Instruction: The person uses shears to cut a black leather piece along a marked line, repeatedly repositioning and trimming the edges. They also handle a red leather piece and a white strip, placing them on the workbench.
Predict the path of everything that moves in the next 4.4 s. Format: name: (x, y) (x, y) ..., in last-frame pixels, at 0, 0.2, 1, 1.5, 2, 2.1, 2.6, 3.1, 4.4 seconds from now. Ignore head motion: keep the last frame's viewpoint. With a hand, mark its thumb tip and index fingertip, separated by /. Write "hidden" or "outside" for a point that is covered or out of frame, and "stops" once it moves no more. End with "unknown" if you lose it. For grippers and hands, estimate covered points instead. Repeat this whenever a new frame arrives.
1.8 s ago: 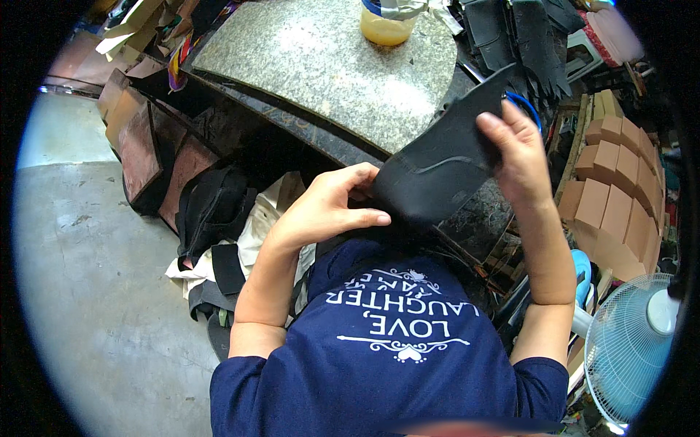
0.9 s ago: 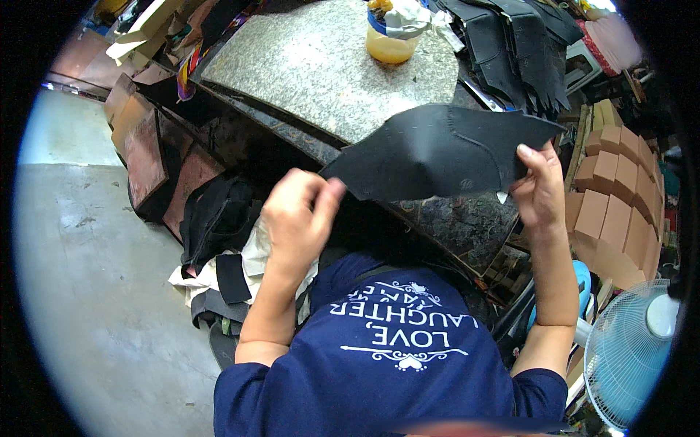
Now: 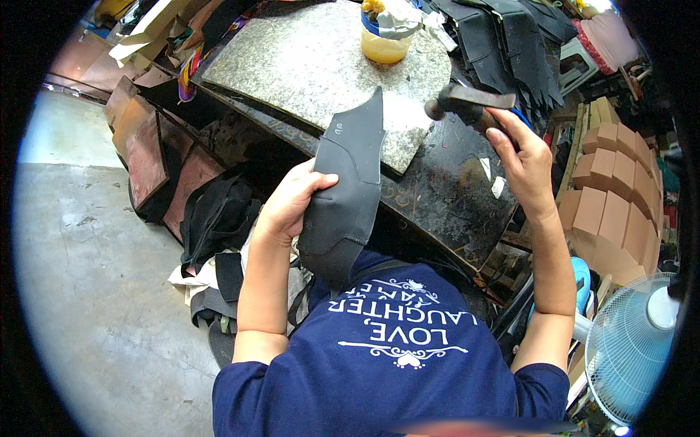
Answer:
black leather shoe piece: (345, 194) (343, 201) (343, 202) (343, 207) (341, 198) (306, 148) (300, 122) (296, 122) (295, 129)
wooden-handled hammer: (472, 109) (449, 75) (414, 124) (432, 93) (417, 94) (436, 78) (409, 115) (453, 117) (429, 130)
left hand: (334, 177)/(346, 162) (331, 188)/(342, 173) (332, 190)/(343, 172) (330, 194)/(343, 178) (309, 176)/(325, 156) (274, 139)/(289, 120) (267, 118)/(261, 104) (259, 118)/(255, 103) (253, 129)/(248, 118)
right hand: (491, 132)/(491, 111) (457, 107)/(455, 84) (429, 141)/(427, 116) (439, 121)/(437, 97) (439, 114)/(438, 90) (455, 106)/(452, 83) (430, 134)/(427, 108) (457, 144)/(458, 118) (449, 147)/(447, 125)

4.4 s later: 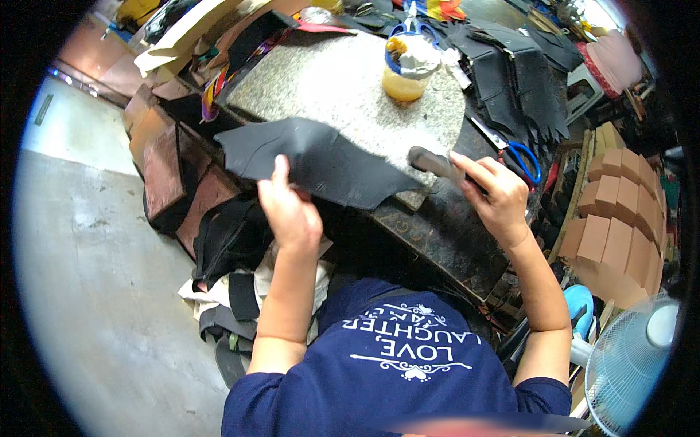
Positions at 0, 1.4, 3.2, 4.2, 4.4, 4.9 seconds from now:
black leather shoe piece: (315, 160) (503, 41) hidden hidden hidden hidden
wooden-handled hammer: (443, 167) (473, 190) stops
red and black leather piece: (279, 29) (279, 29) (319, 93) (369, 110) stops
plastic jar of yellow glue: (407, 81) (407, 81) (407, 81) (385, 66) (390, 69) (391, 70)
blue jar lid: (398, 57) (398, 57) (398, 57) (385, 44) (387, 41) (393, 46)
white fabric strip: (424, 58) (424, 58) (424, 58) (402, 38) (399, 35) (404, 40)
left hand: (277, 158)/(273, 146) (411, 181)/(411, 161) (370, 135)/(359, 128) (390, 80)/(377, 44) (404, 49)/(380, 12) (394, 46)/(385, 21)
right hand: (460, 183)/(459, 163) (524, 49)/(538, 27) (443, 108)/(472, 66) (405, 43)/(410, 31) (407, 40)/(408, 36) (416, 29)/(412, 30)

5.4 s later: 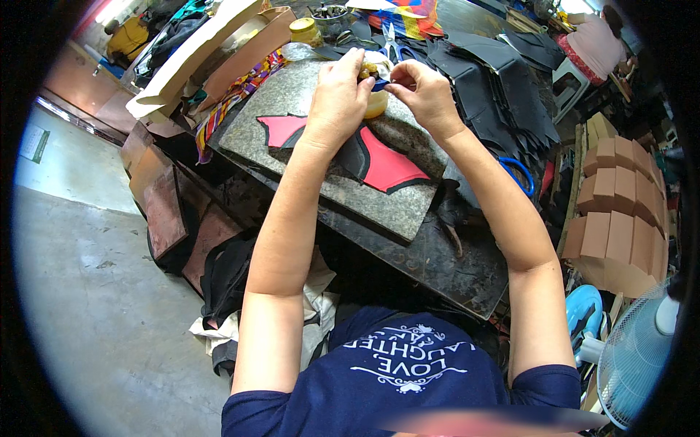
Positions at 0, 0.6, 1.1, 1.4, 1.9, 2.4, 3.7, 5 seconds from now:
plastic jar of yellow glue: (374, 102) (380, 98) (324, 72) (313, 78) stops
blue jar lid: (374, 75) (379, 73) (320, 48) (314, 50) stops
white fabric strip: (383, 66) (387, 67) (433, 85) (431, 82) (432, 151) (447, 231) (399, 203) (425, 201)
left hand: (372, 81)/(359, 51) (383, 84)/(367, 54) (329, 60)/(304, 43) (349, 70)/(320, 36) (428, 140)/(430, 135) (446, 215)/(445, 203) (391, 208)/(366, 169) (393, 219)/(396, 228)
right hand: (387, 85)/(393, 73) (400, 72)/(396, 76) (443, 95)/(444, 89) (436, 95)/(443, 92) (449, 160)/(449, 145) (464, 209)/(457, 209) (414, 212)/(410, 194) (455, 188)/(455, 183)

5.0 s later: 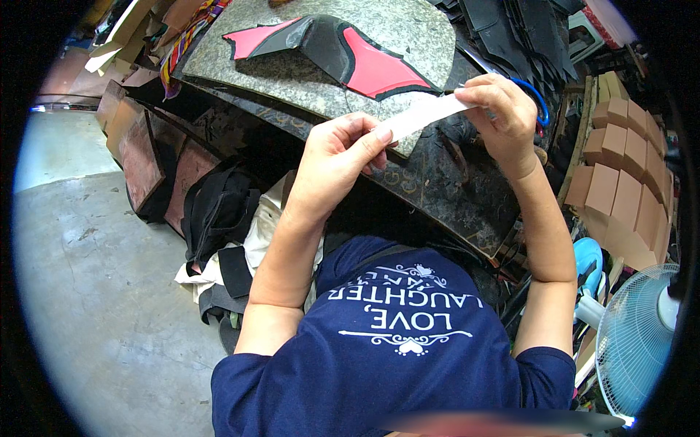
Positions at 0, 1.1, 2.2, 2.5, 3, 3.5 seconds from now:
white fabric strip: (424, 115) (435, 116) (413, 89) (419, 121) stops
left hand: (385, 130)/(389, 142) (358, 119)/(352, 134) (354, 43)/(341, 19) outside outside outside
right hand: (462, 100)/(463, 93) (516, 129)/(505, 89) (434, 84)/(427, 75) (416, 86)/(398, 42) (342, 2)/outside (346, 7)/outside

